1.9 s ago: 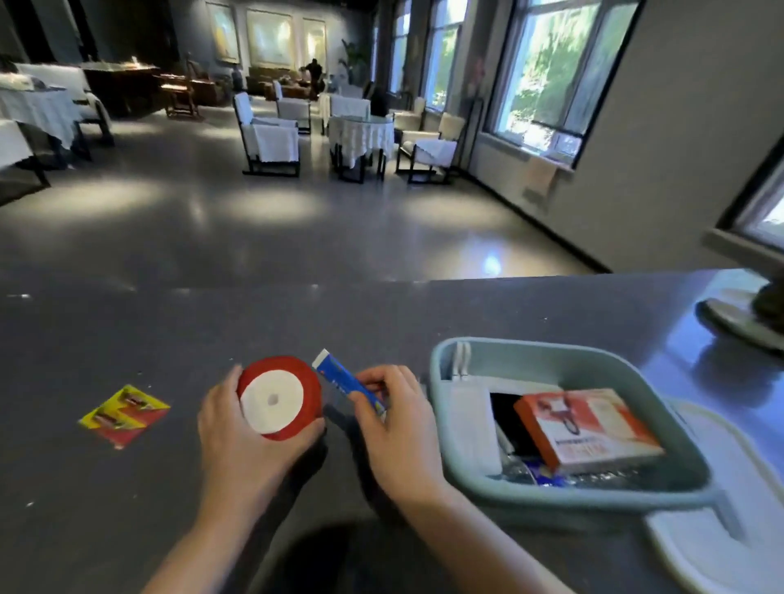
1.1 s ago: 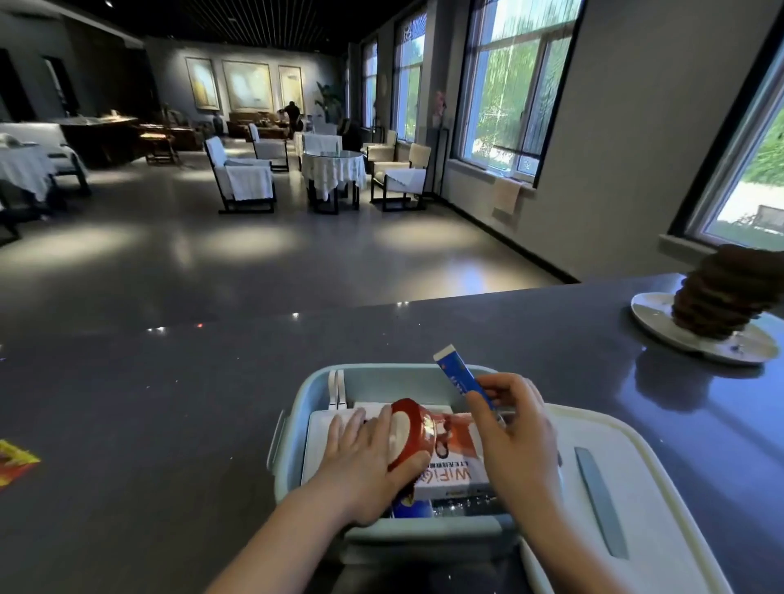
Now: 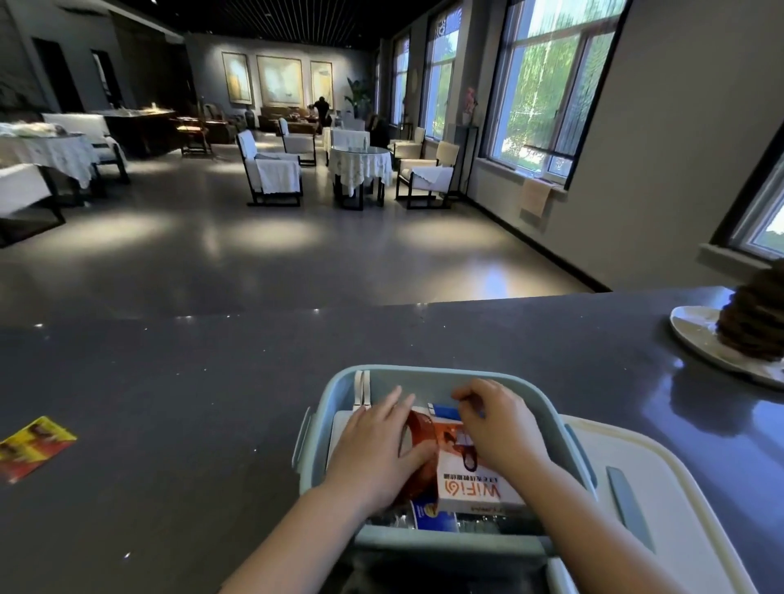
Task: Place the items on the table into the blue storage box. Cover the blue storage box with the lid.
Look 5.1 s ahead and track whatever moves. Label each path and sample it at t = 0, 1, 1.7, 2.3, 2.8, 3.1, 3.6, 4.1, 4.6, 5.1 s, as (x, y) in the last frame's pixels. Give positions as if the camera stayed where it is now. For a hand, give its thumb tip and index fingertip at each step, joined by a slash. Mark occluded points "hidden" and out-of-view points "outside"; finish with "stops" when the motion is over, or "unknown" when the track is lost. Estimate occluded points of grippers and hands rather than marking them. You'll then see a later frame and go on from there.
yellow and red battery pack: (32, 447) (33, 448) (127, 395) (468, 425) (465, 447) (475, 457) (475, 457) (475, 457) hidden hidden
white lid with blue handle: (632, 509) (632, 509) (632, 509) (632, 509) (632, 509) (632, 509) (654, 550) (663, 412) (452, 441) (442, 444)
left hand: (436, 433)/(415, 381) outside (27, 460)/(33, 423) (377, 436)/(369, 384) (406, 440)/(394, 397) (374, 448)/(360, 397) (472, 457)/(458, 396) (399, 414)/(401, 386) (356, 417)/(363, 379) (457, 428)/(449, 384)
right hand: (462, 397)/(452, 388) outside/(30, 425) (78, 406)/(118, 369) (446, 429)/(478, 402) (455, 429)/(485, 401) (498, 459)/(515, 427) (636, 514)/(650, 517) (672, 394)/(676, 391) (444, 423)/(436, 407) (488, 427)/(488, 409)

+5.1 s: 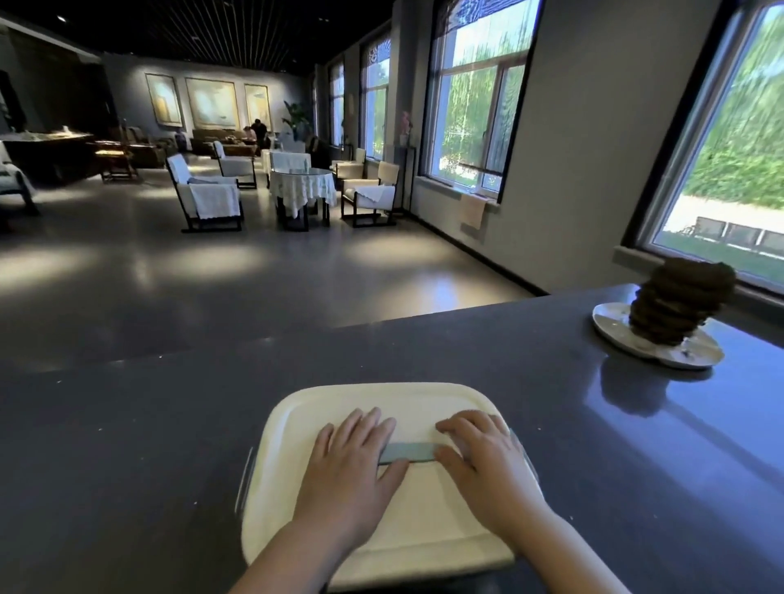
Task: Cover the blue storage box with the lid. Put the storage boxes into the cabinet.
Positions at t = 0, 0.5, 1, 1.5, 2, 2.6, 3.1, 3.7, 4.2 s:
white lid with blue handle: (392, 465) (393, 464) (388, 464) (401, 464) (397, 465) (396, 469) (393, 464) outside hidden
blue storage box: (392, 514) (392, 514) (392, 514) (392, 514) (392, 514) (392, 514) (401, 584) outside hidden
left hand: (405, 448)/(395, 404) (404, 450)/(392, 404) (400, 447)/(393, 409) (301, 461)/(255, 434) (295, 460)/(256, 425) (294, 463)/(269, 428) (302, 457)/(273, 425) (329, 524)/(322, 460) unknown
right hand: (434, 442)/(434, 423) (464, 442)/(492, 440) (481, 435)/(498, 415) (309, 478)/(305, 430) (307, 478)/(306, 431) (414, 444)/(412, 417) (469, 438)/(489, 404) outside unknown

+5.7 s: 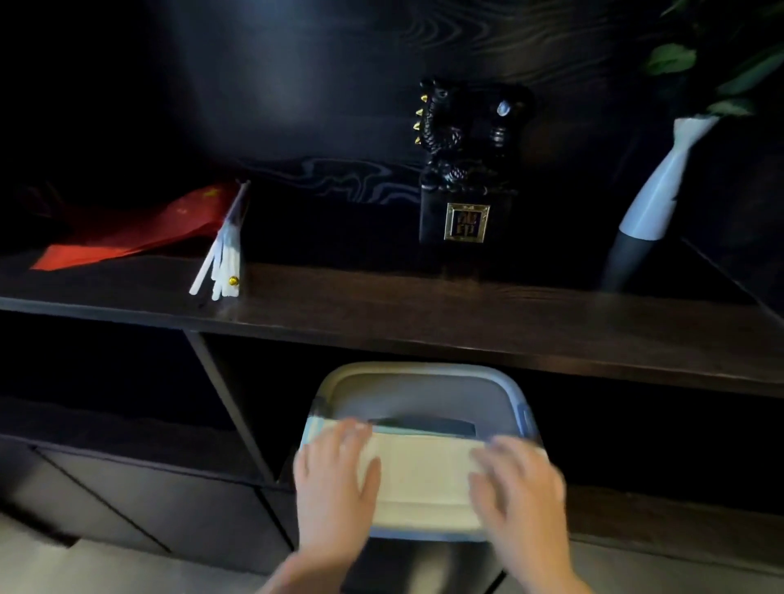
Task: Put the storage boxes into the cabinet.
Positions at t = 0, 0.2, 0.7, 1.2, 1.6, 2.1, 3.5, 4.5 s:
white lid with blue handle: (420, 438) (412, 425) (442, 413) hidden hidden hidden hidden hidden
blue storage box: (420, 533) (421, 526) (383, 495) hidden hidden hidden hidden hidden
left hand: (376, 460)/(371, 430) (415, 498)/(424, 477) (491, 500)/(498, 479) outside unknown
right hand: (473, 475)/(476, 451) (436, 522)/(437, 487) (492, 532)/(485, 479) outside unknown

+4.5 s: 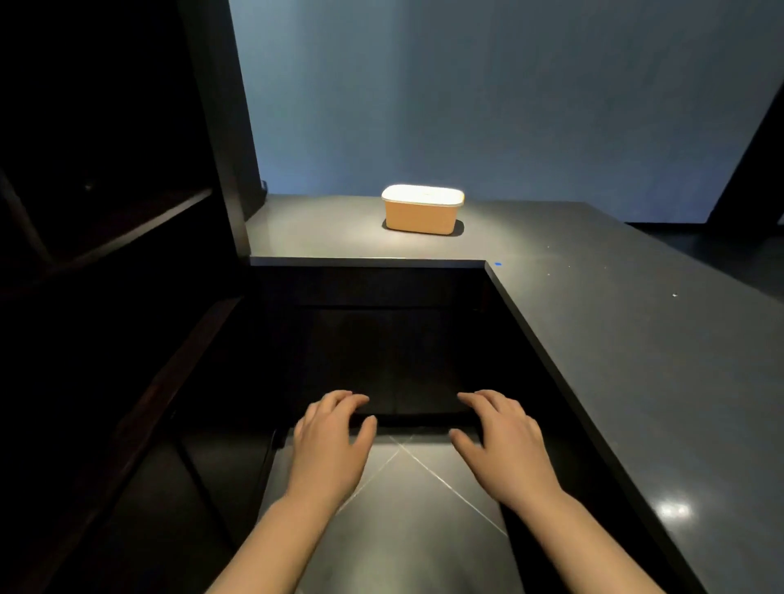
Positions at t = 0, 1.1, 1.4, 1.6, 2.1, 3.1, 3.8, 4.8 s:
orange storage box with lid: (423, 208) (423, 208) (423, 208) (422, 207) (424, 217) (325, 242) (355, 532) hidden
left hand: (373, 414)/(368, 391) (391, 218)/(390, 213) (392, 193)/(393, 187) (400, 190)/(397, 182) (402, 189)/(392, 185) (306, 230)/(279, 227) (458, 578)/outside unknown
right hand: (452, 424)/(457, 385) (435, 220)/(440, 212) (438, 198)/(446, 190) (438, 198)/(452, 193) (448, 196)/(460, 191) (340, 210)/(332, 201) (289, 450)/(221, 456) unknown

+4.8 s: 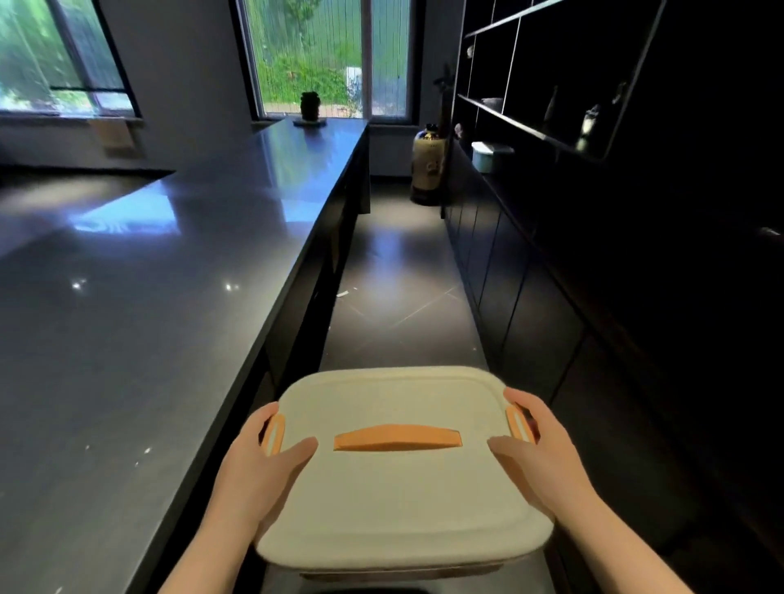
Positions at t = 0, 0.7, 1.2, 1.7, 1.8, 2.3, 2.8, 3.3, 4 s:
orange storage box with lid: (402, 465) (434, 278) (418, 226) (430, 199) (436, 197) (464, 175) (492, 171) (507, 178) (508, 166)
left hand: (316, 435)/(278, 398) (391, 254)/(375, 238) (388, 209)/(374, 199) (409, 183)/(401, 178) (417, 181)/(409, 177) (445, 162)/(439, 157) (480, 154)/(485, 147) (501, 159)/(505, 157) (490, 155)/(499, 163)
right hand: (488, 440)/(503, 392) (483, 270)/(495, 250) (453, 220)/(463, 206) (456, 197)/(469, 187) (462, 194)/(474, 185) (485, 171)/(497, 162) (506, 169)/(519, 164) (520, 172)/(531, 173) (492, 161)/(501, 165)

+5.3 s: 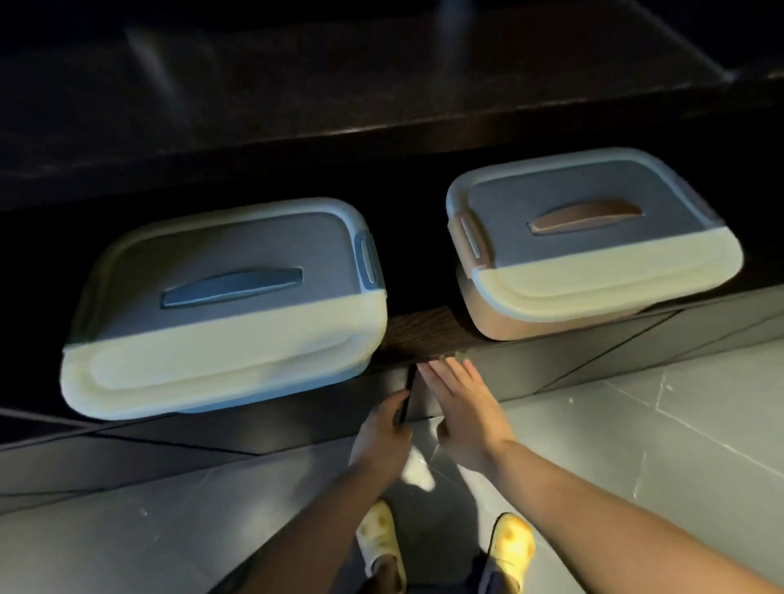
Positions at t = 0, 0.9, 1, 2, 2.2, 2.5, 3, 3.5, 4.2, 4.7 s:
dark cabinet door: (521, 365) (592, 444) (604, 456) (700, 460) (700, 460) (700, 460) (700, 460) (700, 460) hidden hidden
dark cabinet door: (270, 426) (270, 426) (270, 426) (270, 426) (270, 426) (270, 426) (298, 418) (287, 477) outside outside
left hand: (407, 421)/(407, 385) (551, 567)/(550, 552) outside/(593, 583) (641, 581)/(633, 534) (503, 495)/(503, 454) (408, 442)/(386, 402) (427, 431)/(401, 400) (413, 553)/(370, 534) outside outside
right hand: (431, 420)/(421, 357) (585, 572)/(585, 529) outside/(614, 557) (743, 585)/(750, 529) (564, 502)/(545, 460) (443, 428)/(434, 386) (418, 386)/(422, 361) (421, 543)/(417, 511) outside outside

